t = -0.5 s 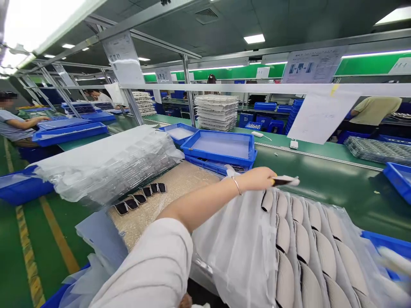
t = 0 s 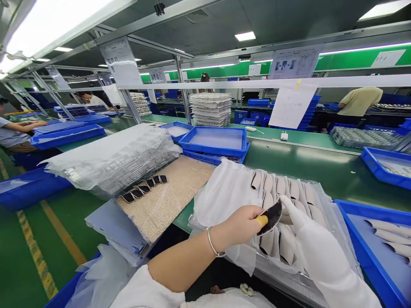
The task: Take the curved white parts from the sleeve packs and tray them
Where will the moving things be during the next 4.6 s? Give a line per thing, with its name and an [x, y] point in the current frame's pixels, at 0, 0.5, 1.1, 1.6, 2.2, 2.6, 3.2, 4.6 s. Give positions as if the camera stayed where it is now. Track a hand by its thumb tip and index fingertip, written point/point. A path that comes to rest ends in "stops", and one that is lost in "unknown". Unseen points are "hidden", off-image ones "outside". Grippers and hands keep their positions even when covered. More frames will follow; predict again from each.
curved white part: hidden [316, 230] [304, 242] [293, 246] [289, 241] [292, 239] [294, 247] [287, 238]
curved white part with black lining: [270, 217] [271, 207] [285, 227] [290, 233] hidden hidden hidden hidden
left hand: [267, 221]/[269, 232] [276, 209]/[277, 210] [286, 223]/[291, 225] [297, 235]/[299, 239] [304, 241]/[296, 239] [293, 226]/[305, 247] [295, 230]/[306, 248] [287, 229]/[294, 236]

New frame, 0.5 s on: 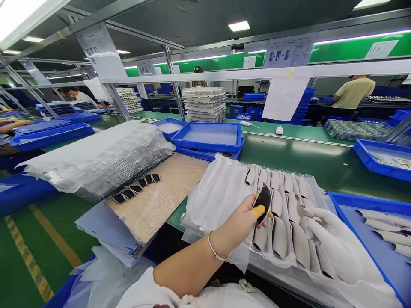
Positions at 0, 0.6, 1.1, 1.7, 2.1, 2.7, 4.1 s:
curved white part: [308, 224] [296, 236] [285, 241] [281, 236] [284, 235] [286, 242] [280, 234]
curved white part with black lining: [262, 204] [277, 223] [281, 229] hidden hidden hidden hidden
left hand: [267, 206]/[268, 206] [278, 219]/[283, 221] [289, 231]/[291, 234] [295, 238]/[288, 235] [284, 222]/[297, 242] [286, 227]/[297, 244] [278, 225]/[285, 232]
right hand: [306, 215]/[304, 213] [305, 211]/[303, 217] [293, 214]/[293, 221] [290, 216]/[288, 218] unknown

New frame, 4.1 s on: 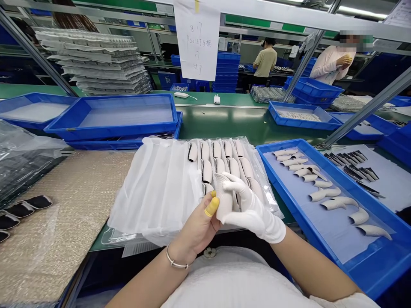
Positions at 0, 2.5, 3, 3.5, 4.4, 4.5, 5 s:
curved white part: [223, 198] [192, 174] stops
curved white part: [318, 195] hidden hidden [283, 160] [231, 194] [232, 195] [230, 203]
curved white part with black edge: [333, 204] hidden hidden [302, 177] [235, 206] [235, 206] [235, 186]
right hand: [222, 217]/[222, 185] [334, 190]/[338, 196] unknown

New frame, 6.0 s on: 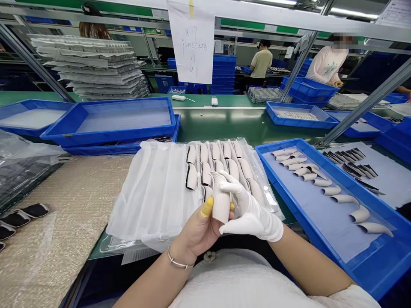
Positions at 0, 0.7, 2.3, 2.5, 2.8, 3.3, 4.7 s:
curved white part: [220, 200] [231, 212] [225, 205] [223, 203] [225, 206] [223, 206] hidden
left hand: [213, 196]/[230, 204] [225, 204]/[233, 206] [215, 199]/[231, 207] [214, 198]/[227, 200] [216, 201]/[229, 205] [217, 195]/[228, 201] [131, 205]/[154, 205]
right hand: [220, 233]/[218, 188] [227, 188]/[226, 166] [231, 182]/[226, 180] [218, 201]/[223, 174] [231, 174]/[229, 185] [221, 193]/[222, 184] unknown

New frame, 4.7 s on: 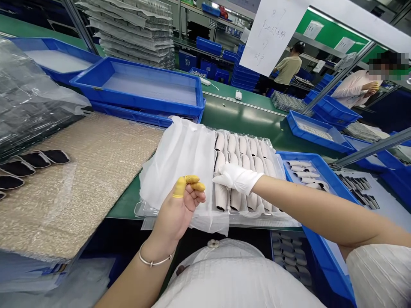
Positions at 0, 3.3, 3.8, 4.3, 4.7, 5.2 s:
curved white part with black lining: hidden hidden hidden [243, 178] [236, 186] [237, 188]
left hand: [182, 176]/[196, 180] [240, 210]/[230, 191] [265, 201]/[256, 177] [254, 191]/[247, 172] [259, 184]/[257, 185] [261, 186]/[260, 185]

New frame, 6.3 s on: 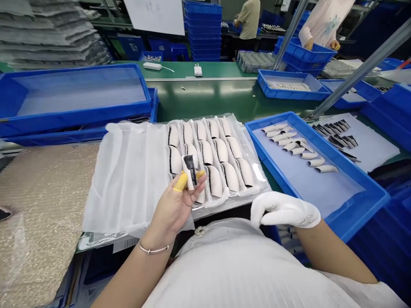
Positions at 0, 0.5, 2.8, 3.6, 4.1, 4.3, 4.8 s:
curved white part with black lining: [190, 171] [186, 170] [295, 184] [295, 184] [295, 184] [295, 184] hidden
curved white part: [316, 162] [316, 162] [316, 162] [318, 159] [254, 167] [233, 180] [228, 186]
curved white part with black edge: [326, 169] [326, 169] hidden hidden [306, 186] [272, 200] [243, 200]
right hand: [256, 226]/[252, 231] [239, 224]/[235, 223] [325, 158]/[325, 160] [322, 152]/[322, 155] [267, 156]/[270, 162] [239, 170]/[243, 176] [240, 186]/[233, 174]

